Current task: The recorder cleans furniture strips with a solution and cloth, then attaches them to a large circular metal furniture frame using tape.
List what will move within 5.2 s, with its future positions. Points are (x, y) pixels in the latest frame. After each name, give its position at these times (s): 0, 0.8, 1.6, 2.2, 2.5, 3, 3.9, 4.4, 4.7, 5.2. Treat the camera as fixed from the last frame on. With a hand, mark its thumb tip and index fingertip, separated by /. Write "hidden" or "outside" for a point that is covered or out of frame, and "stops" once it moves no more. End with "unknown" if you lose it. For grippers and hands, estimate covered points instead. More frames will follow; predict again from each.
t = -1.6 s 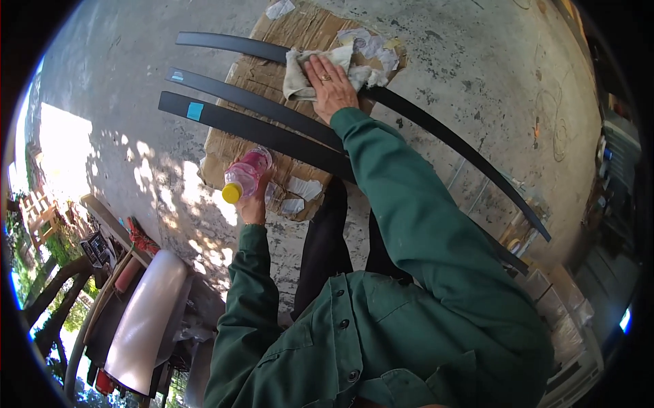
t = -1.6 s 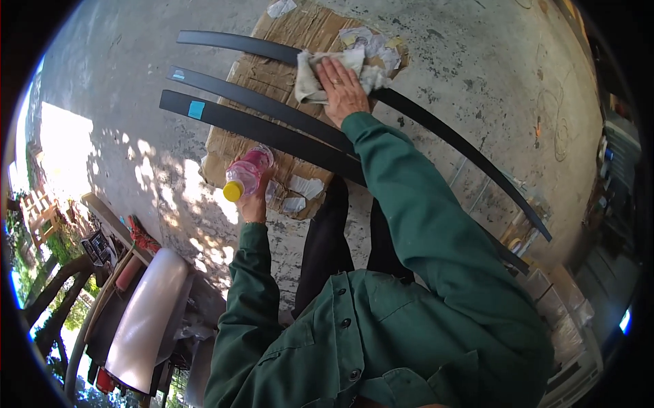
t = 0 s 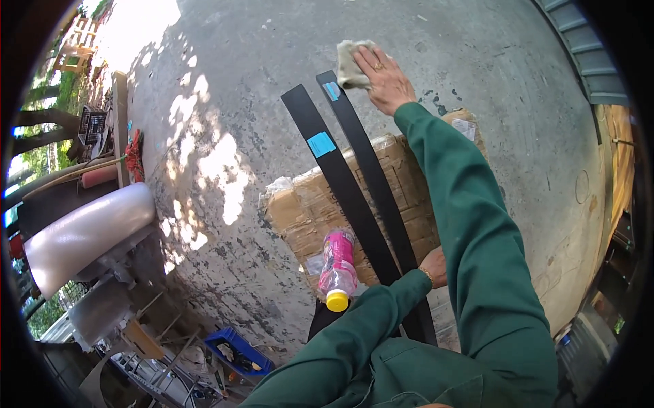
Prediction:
off-white cloth: (355, 63) (424, 179) (476, 356) (475, 385) (475, 376) (474, 378) (457, 386) (463, 375) (466, 383) (466, 391)
long black furniture strip: hidden (471, 293) (474, 347) (457, 333) (456, 329) (458, 330) (445, 335) (433, 316) (431, 312) (421, 309)
left hand: (461, 261)/(467, 257) (427, 271)/(438, 261) (481, 341)/(488, 333) (475, 328)/(470, 323) (477, 328)/(470, 322) (463, 341)/(465, 333) (452, 350)/(461, 341) (458, 340)/(456, 335) stops
right hand: (371, 80)/(358, 55) (414, 197)/(411, 171) (464, 357)/(480, 356) (474, 383)/(475, 387) (471, 372)/(479, 375) (471, 377)/(476, 378) (455, 382)/(462, 383) (460, 384)/(461, 378) (460, 381)/(466, 380) (465, 389)/(468, 391)

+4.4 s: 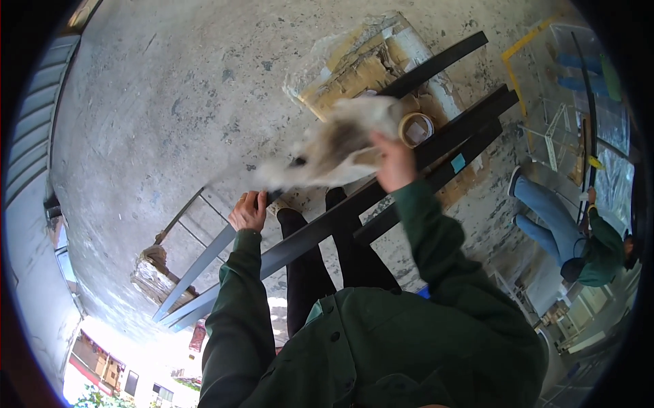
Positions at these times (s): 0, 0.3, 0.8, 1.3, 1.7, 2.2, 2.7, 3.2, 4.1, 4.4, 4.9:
off-white cloth: (342, 143) (396, 97) (478, 36) (459, 38) (488, 40) (286, 173) (190, 275) (163, 301) (158, 311) (158, 312) (186, 264)
long black furniture strip: (278, 190) (286, 179) (306, 169) (295, 172) (277, 197) (241, 223) (156, 321) stops
left hand: (261, 193)/(256, 199) (260, 194)/(255, 200) (260, 195)/(256, 201) (254, 199)/(251, 205) (260, 198)/(253, 205) (246, 199)/(234, 188) (206, 311)/(197, 312) (199, 293)/(191, 290) stops
right hand: (373, 137)/(367, 127) (378, 128)/(380, 104) (470, 40)/(479, 30) (461, 41)/(464, 35) (492, 44)/(493, 40) (304, 190)/(274, 178) (200, 271)/(189, 278) (171, 296)/(165, 307) (161, 305)/(156, 310) (158, 304)/(155, 308) (197, 260)/(188, 266)

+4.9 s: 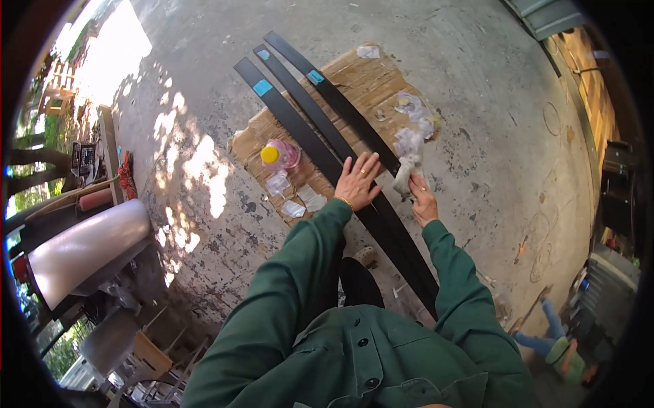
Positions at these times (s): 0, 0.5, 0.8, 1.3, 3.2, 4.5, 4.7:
off-white cloth: (406, 173) (474, 295) (426, 336) (410, 362) outside stops
left hand: (379, 186)/(376, 163) (372, 261)/(380, 247) (371, 268)/(379, 256) (414, 248)/(420, 239) outside (87, 363)/(87, 365) (66, 343)/(67, 345)
right hand: (418, 200)/(407, 177) (472, 315)/(480, 302) (429, 350)/(441, 344) (410, 382)/(414, 381) (247, 267)/(246, 260) (100, 306)/(103, 303) (84, 299)/(85, 296)

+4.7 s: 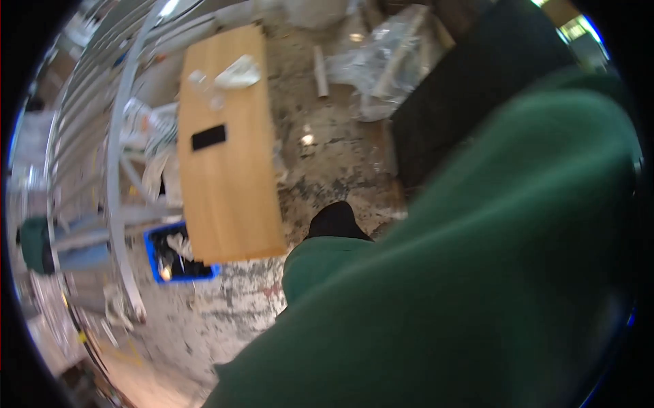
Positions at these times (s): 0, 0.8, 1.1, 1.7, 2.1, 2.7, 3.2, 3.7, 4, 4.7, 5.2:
black cabinet door: hidden (573, 91) (560, 133) (549, 203) (564, 194) (562, 133) stops
slim blade case: hidden hidden hidden hidden (548, 154) (523, 109) (509, 89) (473, 80) (465, 61) (489, 73) (477, 78)
small translucent plastic cap: hidden hidden hidden hidden hidden (532, 119) (522, 100) (520, 110) (518, 116) (515, 129) hidden
left hand: (513, 7)/outside (459, 35)/(459, 35) (498, 109)/(498, 112) (546, 166)/(547, 165) (542, 162)/(546, 159) (523, 110)/(520, 123) (513, 92)/(507, 106) (477, 86)/(470, 94) (468, 61)/(457, 67) (487, 72)/(488, 81) (476, 76)/(475, 77)
right hand: (447, 186)/(446, 178) (571, 99)/(575, 107) (570, 136)/(561, 148) (564, 278)/(545, 267) (572, 265)/(553, 254) (538, 118)/(535, 110) (517, 96)/(523, 94) (470, 92)/(491, 90) (462, 68)/(482, 85) (526, 136)/(507, 115) (494, 108)/(483, 99)

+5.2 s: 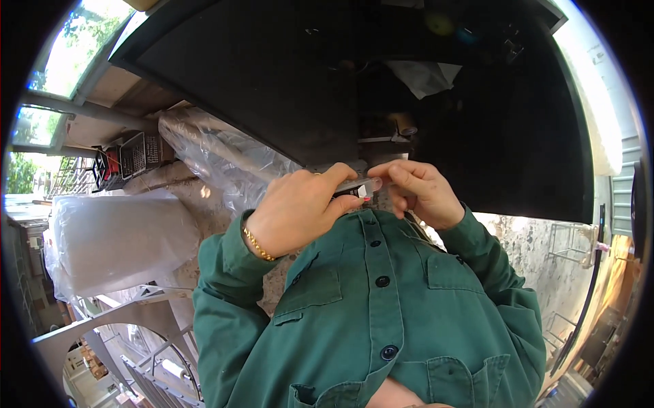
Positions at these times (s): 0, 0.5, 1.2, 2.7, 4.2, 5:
slim blade case: (353, 189) (349, 186) (356, 179) (373, 161) (376, 166) (386, 163)
snap-off knife blade: hidden hidden (389, 168) (415, 140) (407, 93) (406, 109)
left hand: (358, 200)/(346, 184) (347, 193)/(332, 184) (369, 186)/(359, 183) (371, 168)/(368, 173) (378, 161)/(377, 185) (393, 174)/(389, 168)
right hand: (394, 165)/(373, 169) (378, 179)/(365, 180) (400, 166)/(396, 165) (443, 137)/(454, 146) (447, 90)/(441, 99) (431, 106)/(413, 117)

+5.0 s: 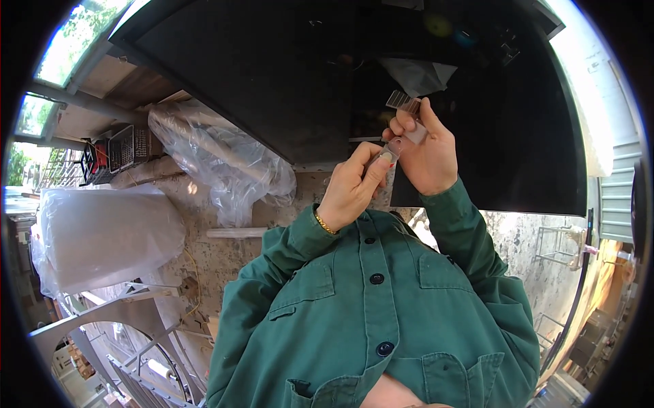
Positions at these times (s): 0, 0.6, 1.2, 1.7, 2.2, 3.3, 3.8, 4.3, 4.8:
slim blade case: (383, 156) (381, 159) (367, 160) (353, 157) (326, 144) (370, 161) (370, 159) (405, 146) (404, 33)
small translucent plastic cap: (416, 133) (406, 135) (407, 132) (386, 143) (357, 127) (387, 145) (383, 151) (417, 143) hidden
snap-off knife blade: (406, 103) (397, 117) (401, 116) (369, 130) (412, 133) (422, 139) (417, 143) (441, 143) (563, 252)
left hand: (391, 166)/(385, 161) (386, 161)/(386, 169) (402, 181)/(377, 165) (385, 150)/(373, 136) (342, 131)/(349, 135) (391, 178)/(370, 163) (385, 169)/(371, 154) (407, 162)/(405, 122) (415, 42)/(396, 21)
right hand: (429, 101)/(412, 110) (424, 103)/(407, 110) (426, 105)/(410, 113) (409, 117)/(386, 120) (437, 103)/(425, 102) (398, 149)/(391, 130) (394, 154)/(386, 137) (427, 143)/(436, 122) (590, 232)/(595, 219)

